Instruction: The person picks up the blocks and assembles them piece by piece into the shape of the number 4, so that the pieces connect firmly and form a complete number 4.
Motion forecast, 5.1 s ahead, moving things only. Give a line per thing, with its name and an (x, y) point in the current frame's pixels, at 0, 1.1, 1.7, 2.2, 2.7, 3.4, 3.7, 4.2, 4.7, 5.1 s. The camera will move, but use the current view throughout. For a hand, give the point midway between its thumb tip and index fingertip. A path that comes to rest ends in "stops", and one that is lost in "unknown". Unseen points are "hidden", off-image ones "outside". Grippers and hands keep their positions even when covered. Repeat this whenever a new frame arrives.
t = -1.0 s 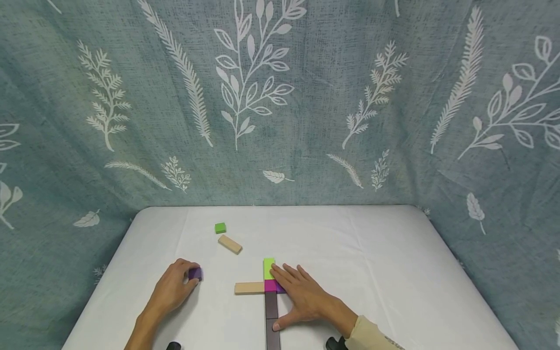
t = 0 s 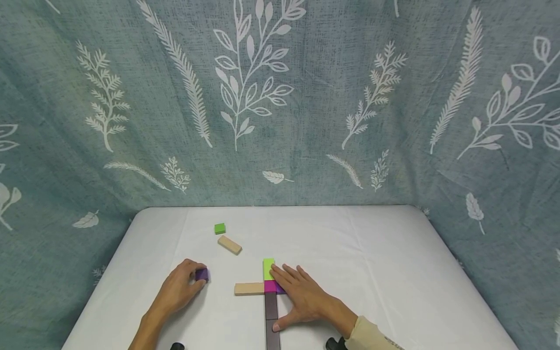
small purple square block: (201, 275) (208, 277) (212, 280) (216, 281) (220, 282) (223, 283) (225, 284) stops
left hand: (214, 271) (221, 273) (225, 277) (229, 278) (233, 279) (236, 280) (237, 281) stops

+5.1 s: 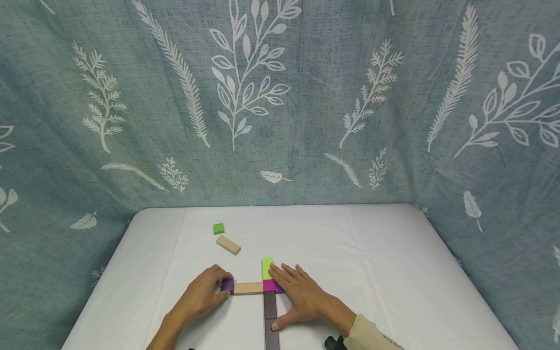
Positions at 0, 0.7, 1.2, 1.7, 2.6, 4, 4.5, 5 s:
left hand: (240, 283) (240, 286) (241, 285) (242, 285) (240, 270) (234, 249) (233, 245) (233, 243)

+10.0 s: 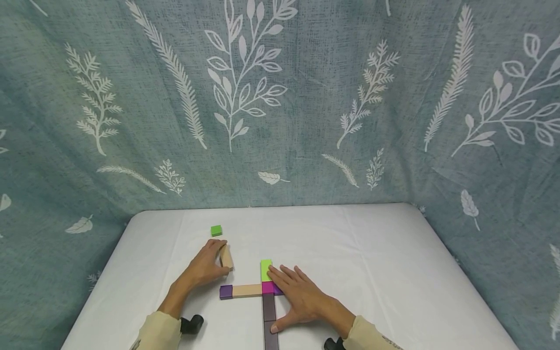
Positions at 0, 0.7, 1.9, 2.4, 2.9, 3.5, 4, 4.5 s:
long natural wood block: (226, 257) (226, 263) (226, 270) stops
left hand: (236, 252) (236, 259) (236, 265) (238, 267) (239, 266) (239, 267) (239, 267) (238, 258)

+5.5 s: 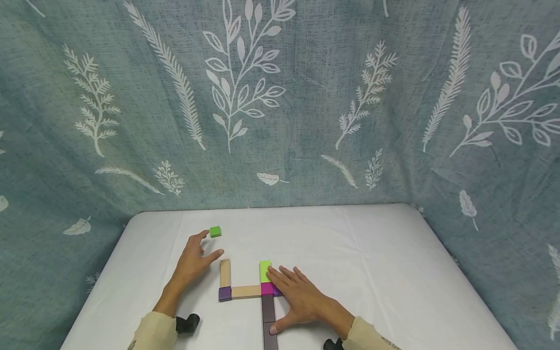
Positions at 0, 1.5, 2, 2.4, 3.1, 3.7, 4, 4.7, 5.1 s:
small green square block: (215, 231) (215, 231) (215, 231) (215, 231) (217, 233) (218, 239) (220, 243) (223, 251) (224, 253)
left hand: (224, 238) (217, 230) (220, 228) (222, 227) (224, 231) (226, 236) (228, 239) (231, 249) (233, 250)

